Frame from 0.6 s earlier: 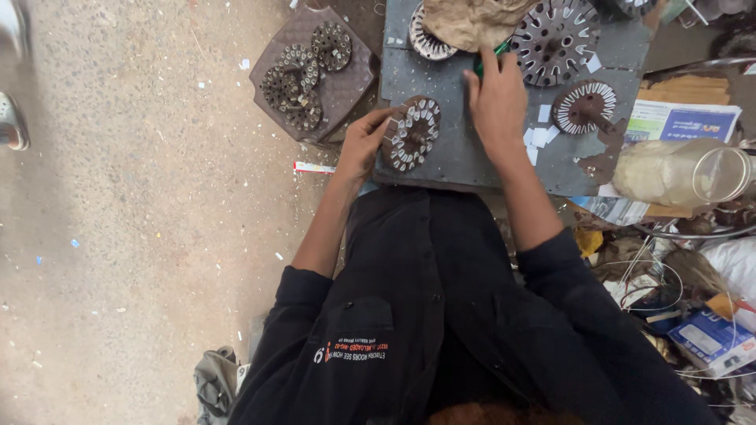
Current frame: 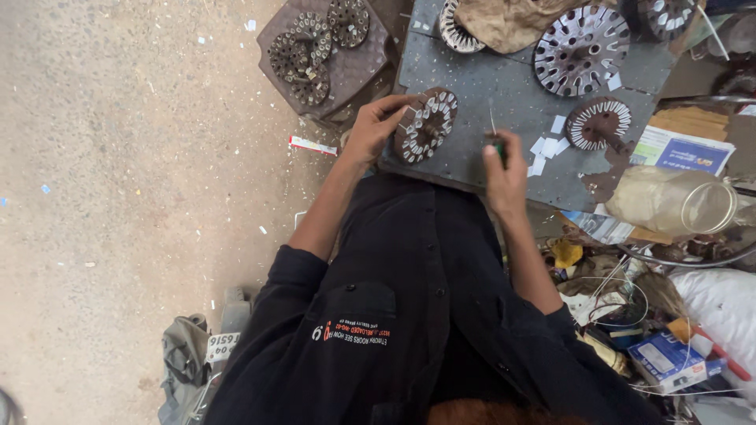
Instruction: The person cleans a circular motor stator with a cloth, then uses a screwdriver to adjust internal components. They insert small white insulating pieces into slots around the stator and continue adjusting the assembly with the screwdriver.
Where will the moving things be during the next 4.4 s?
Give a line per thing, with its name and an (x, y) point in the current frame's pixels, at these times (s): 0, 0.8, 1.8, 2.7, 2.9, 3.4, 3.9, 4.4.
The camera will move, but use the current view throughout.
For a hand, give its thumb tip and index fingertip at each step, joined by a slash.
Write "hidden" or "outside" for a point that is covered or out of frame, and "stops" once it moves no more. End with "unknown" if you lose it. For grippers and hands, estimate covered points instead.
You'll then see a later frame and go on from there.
small brown motor stator with white slot insulation: (425, 125) (426, 130) (440, 115) (435, 115) (434, 115) (434, 112) (435, 114) (429, 111)
green-handled screwdriver: (496, 142) (442, 143) (461, 115) hidden hidden hidden hidden hidden
right hand: (487, 149)/(491, 128) (446, 142)/(436, 117) (444, 108)/(450, 105) (448, 121)/(441, 100) (450, 123)/(440, 101) (453, 125)/(438, 105) (456, 124)/(438, 106) (449, 134)/(431, 106)

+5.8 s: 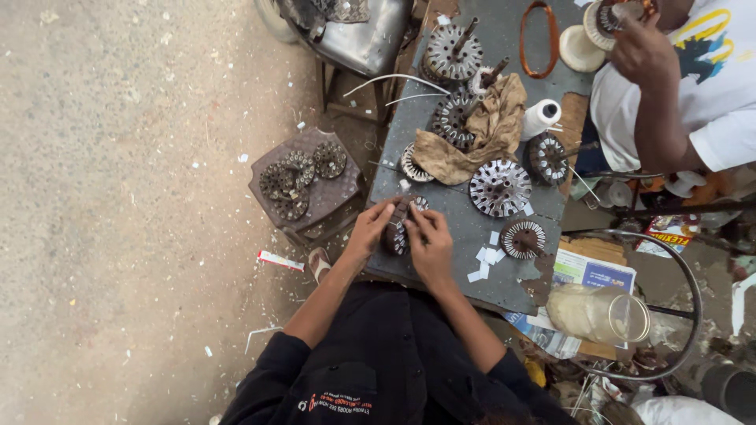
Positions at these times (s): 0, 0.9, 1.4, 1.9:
green-handled screwdriver: hidden (420, 223) (418, 227) (434, 231)
left hand: (390, 207)/(399, 200) (387, 213)/(394, 205) (392, 209)/(397, 204) (393, 224)/(398, 213)
right hand: (412, 223)/(415, 207) (406, 216)/(407, 211) (407, 217)/(411, 213) (428, 224)/(429, 219)

